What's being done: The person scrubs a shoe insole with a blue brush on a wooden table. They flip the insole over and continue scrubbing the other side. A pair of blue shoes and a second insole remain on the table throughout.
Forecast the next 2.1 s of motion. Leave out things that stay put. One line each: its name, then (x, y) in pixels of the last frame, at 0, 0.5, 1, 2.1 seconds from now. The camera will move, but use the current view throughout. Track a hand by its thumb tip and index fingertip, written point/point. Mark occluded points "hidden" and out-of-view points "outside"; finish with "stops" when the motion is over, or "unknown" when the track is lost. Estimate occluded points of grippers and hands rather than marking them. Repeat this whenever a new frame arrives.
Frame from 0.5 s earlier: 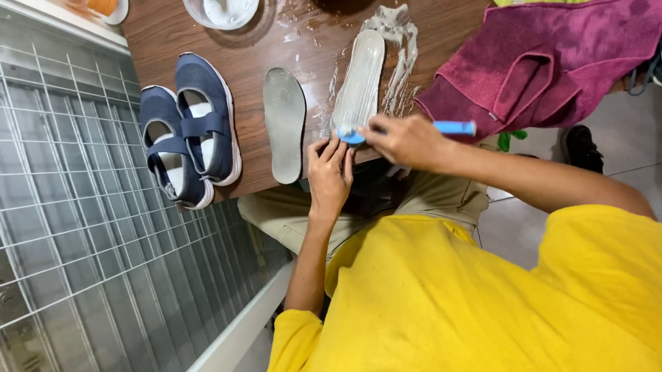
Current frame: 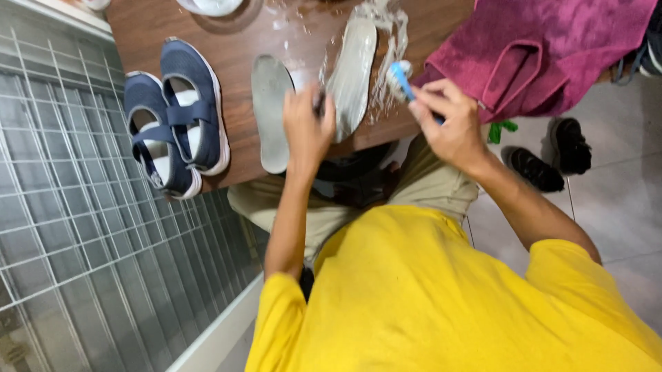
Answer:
soapy gray insole: (351, 79) (316, 69) (329, 90) (329, 34)
blue scrub brush: (414, 97) (423, 94) (403, 73) (382, 28)
left hand: (335, 98)/(323, 86) (328, 82)/(326, 76) (333, 120)/(351, 126) (346, 111)/(332, 102)
right hand: (412, 107)/(407, 95) (419, 100)/(418, 82) (363, 74)/(357, 58) (345, 39)/(336, 35)

